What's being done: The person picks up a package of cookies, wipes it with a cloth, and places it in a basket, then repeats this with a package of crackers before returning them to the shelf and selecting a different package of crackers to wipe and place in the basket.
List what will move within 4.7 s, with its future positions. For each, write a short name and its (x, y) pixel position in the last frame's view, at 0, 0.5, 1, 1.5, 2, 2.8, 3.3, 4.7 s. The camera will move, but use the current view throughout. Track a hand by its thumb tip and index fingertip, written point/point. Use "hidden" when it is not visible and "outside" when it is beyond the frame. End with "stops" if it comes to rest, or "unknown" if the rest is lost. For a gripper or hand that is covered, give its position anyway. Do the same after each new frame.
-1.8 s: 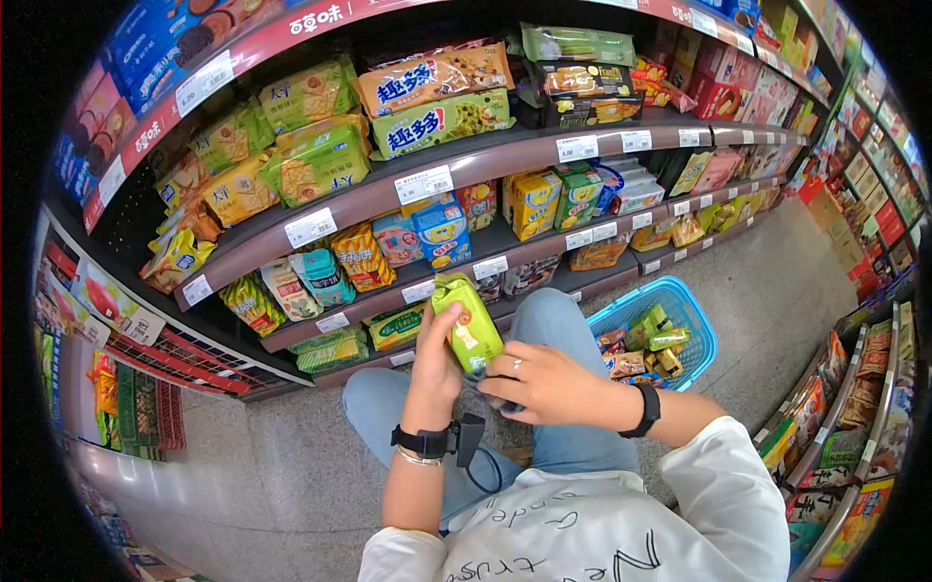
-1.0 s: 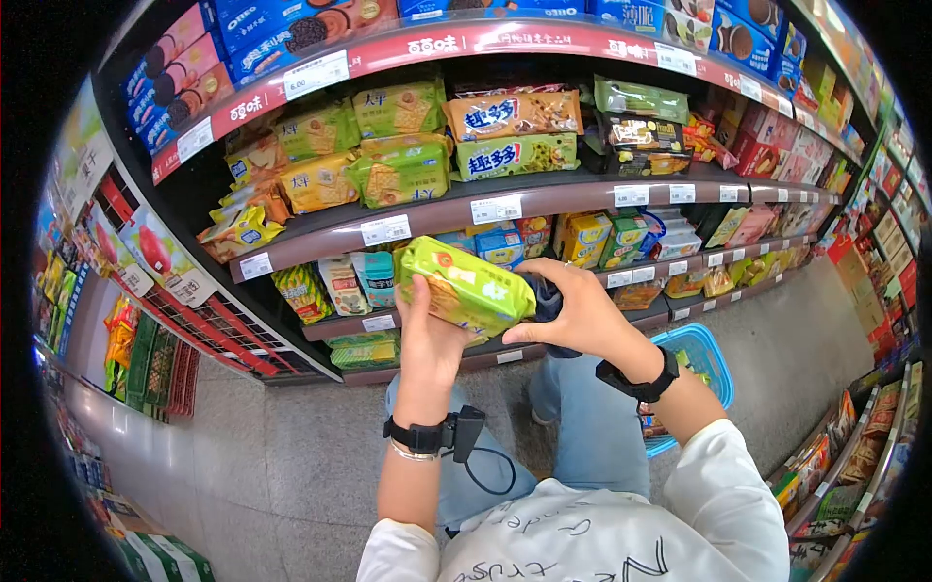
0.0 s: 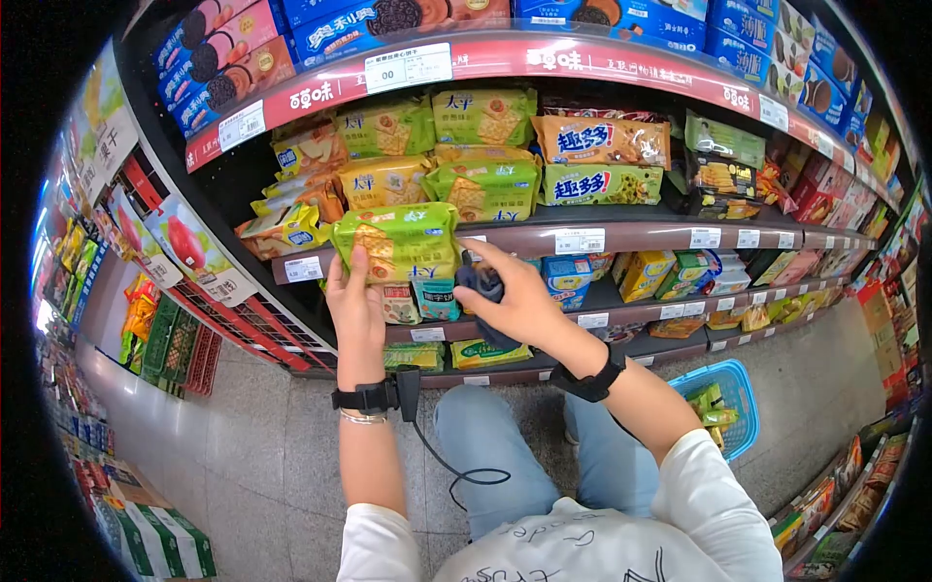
green cracker package: (396, 243) (367, 212) (378, 206) (379, 202) (374, 205) (357, 184) stops
dark blue cloth: (482, 295) (451, 318) (476, 321) (499, 322) (518, 331) (758, 384) (858, 450) (735, 443)
left hand: (358, 249)/(355, 236) (329, 218)/(325, 215) (378, 222)/(324, 202) (388, 222)/(338, 178) (389, 225)/(340, 187) (540, 254)/(521, 217) (763, 331)/(760, 287) (727, 388)/(726, 383)
right hand: (461, 293)/(469, 236) (431, 322)/(433, 255) (458, 325)/(459, 264) (480, 329)/(481, 270) (498, 335)/(498, 279) (751, 371)/(766, 338) (863, 431)/(881, 403) (741, 425)/(741, 425)

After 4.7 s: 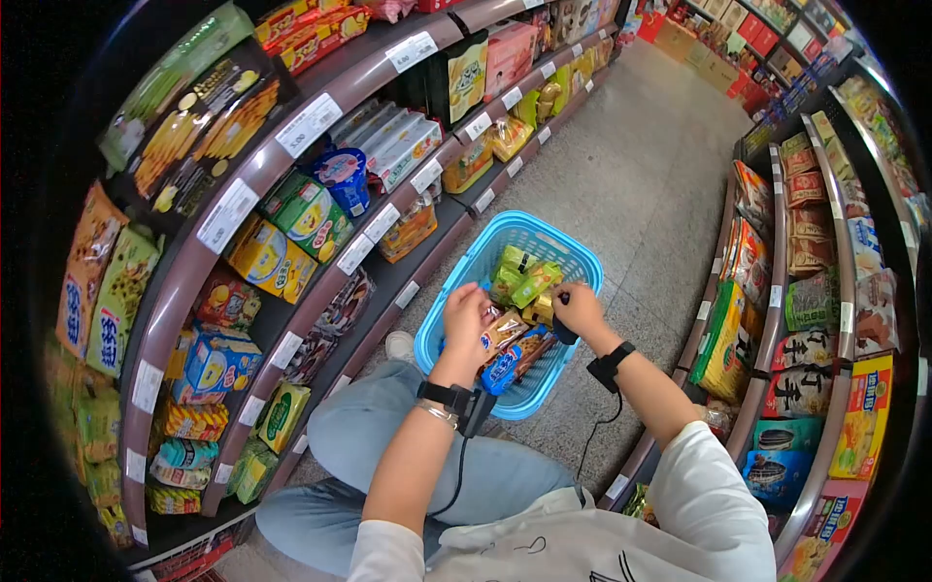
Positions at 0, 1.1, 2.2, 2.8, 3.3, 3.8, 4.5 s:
dark blue cloth: (565, 323) hidden (458, 338) (444, 360) (471, 314) (455, 337) (504, 337)
yellow cracker package: (542, 307) (545, 314) (441, 316) (448, 310) (468, 343) (475, 348) (459, 329)
left hand: (481, 293)/(477, 285) (486, 315)/(492, 323) (433, 313)/(447, 296) (435, 314)/(454, 299) (477, 341)/(472, 308) (489, 351)/(478, 309) (441, 316)/(455, 301)
right hand: (555, 298)/(557, 295) (558, 333)/(570, 319) (473, 361)/(455, 330) (464, 380)/(445, 359) (479, 329)/(464, 303) (465, 352)/(447, 331) (501, 339)/(495, 320)

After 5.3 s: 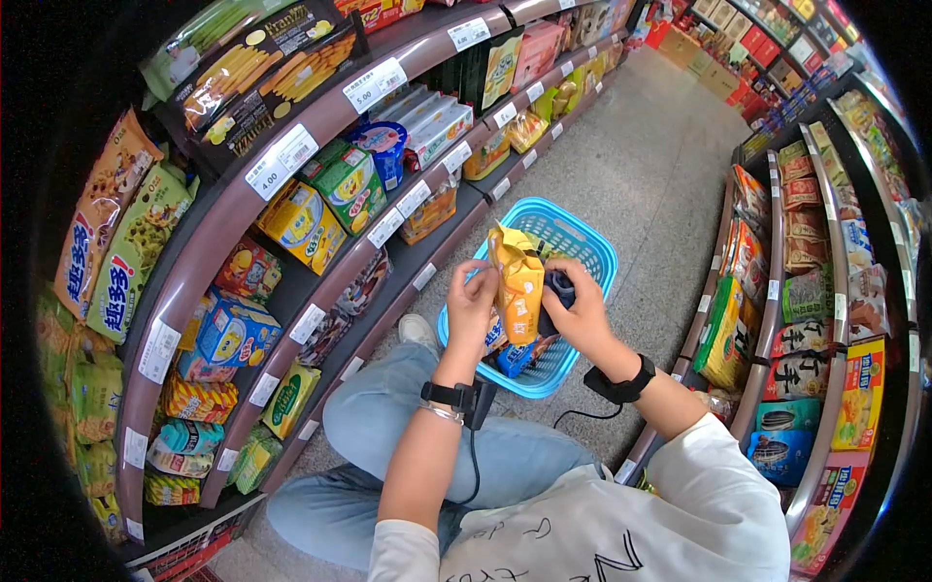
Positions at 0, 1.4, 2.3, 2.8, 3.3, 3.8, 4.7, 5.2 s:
dark blue cloth: (556, 295) (524, 300) (522, 274) (514, 320) (528, 249) (437, 349) (167, 521) (153, 529)
yellow cracker package: (518, 285) (504, 281) (520, 311) (496, 277) (510, 299) (356, 407) hidden hidden
left hand: (487, 268)/(487, 255) (501, 278)/(498, 258) (532, 310)/(523, 272) (494, 279)/(496, 266) (504, 288)/(510, 273) (355, 351)/(379, 316) (158, 577)/(134, 528) unknown
right hand: (546, 290)/(548, 269) (534, 319)/(523, 294) (534, 295)/(514, 269) (519, 356)/(500, 344) (541, 262)/(522, 242) (442, 349)/(412, 332) (209, 529)/(153, 540) (152, 539)/(109, 495)

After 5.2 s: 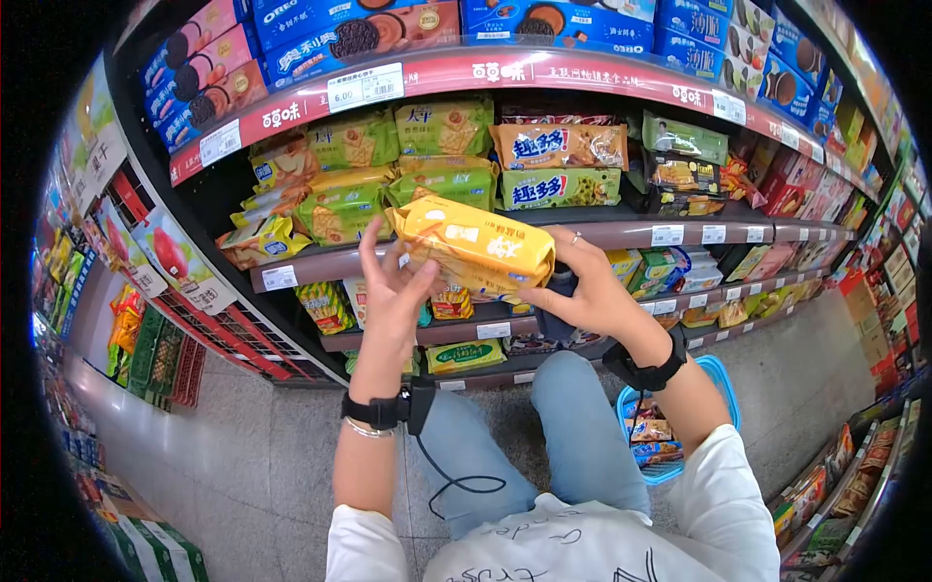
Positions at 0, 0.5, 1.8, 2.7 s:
dark blue cloth: (558, 295) (535, 246) (565, 265) (729, 301)
yellow cracker package: (473, 246) (432, 156) (446, 136) (592, 200)
left hand: (431, 262)/(389, 217) (391, 183)/(388, 174) (404, 151)/(362, 135) (678, 476)/(692, 430)
right hand: (523, 297)/(526, 248) (516, 244)/(527, 193) (551, 253)/(557, 227) (722, 285)/(727, 262)

